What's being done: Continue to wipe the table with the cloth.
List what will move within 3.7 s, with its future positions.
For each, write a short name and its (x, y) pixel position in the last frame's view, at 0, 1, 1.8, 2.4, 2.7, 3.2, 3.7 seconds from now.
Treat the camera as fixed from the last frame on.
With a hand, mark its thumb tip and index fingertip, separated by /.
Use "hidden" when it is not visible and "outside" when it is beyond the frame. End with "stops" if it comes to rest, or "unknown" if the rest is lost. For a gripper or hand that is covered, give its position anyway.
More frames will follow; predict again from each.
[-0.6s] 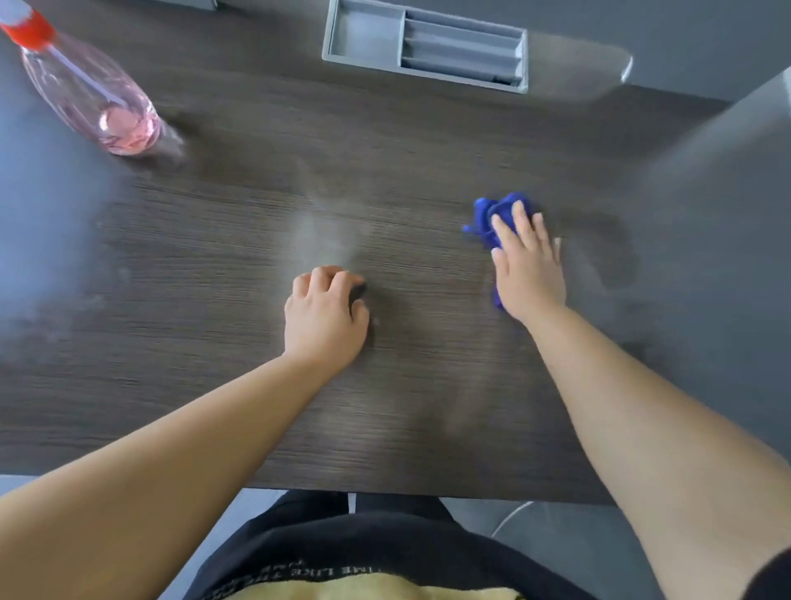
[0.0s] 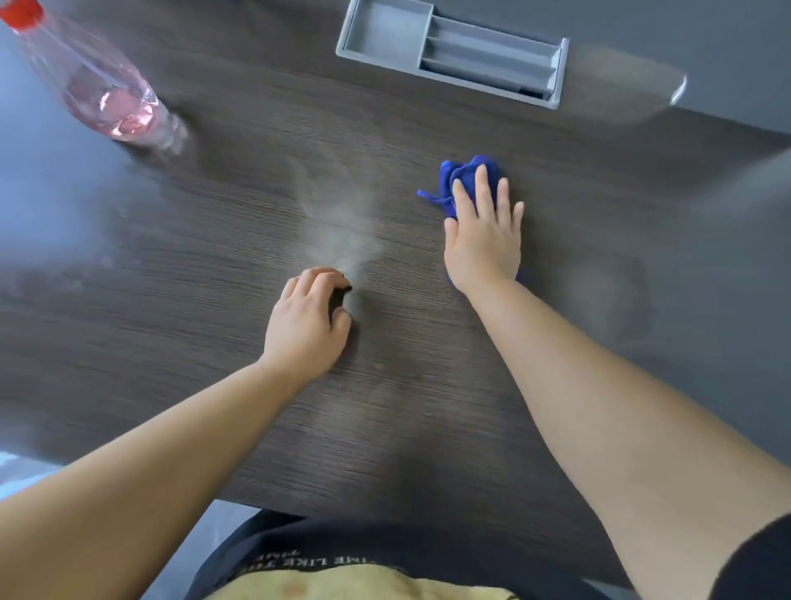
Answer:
clear pink spray bottle: (94, 79) (73, 60) (266, 210) (407, 298) (473, 285) (738, 204) (755, 139)
blue cloth: (475, 202) (417, 294) (440, 304) (464, 354) (556, 343) (756, 258) (762, 195)
left hand: (336, 310)/(342, 285) (125, 71)/(45, 77) (299, 238)/(259, 203) (435, 348)/(390, 270) (491, 342)/(469, 269) (743, 246)/(747, 204) (783, 174)/(735, 119)
right hand: (451, 216)/(459, 179) (415, 312)/(408, 283) (446, 322)/(443, 291) (474, 337)/(486, 322) (571, 334)/(581, 319) (775, 243)/(764, 228) (784, 178)/(785, 152)

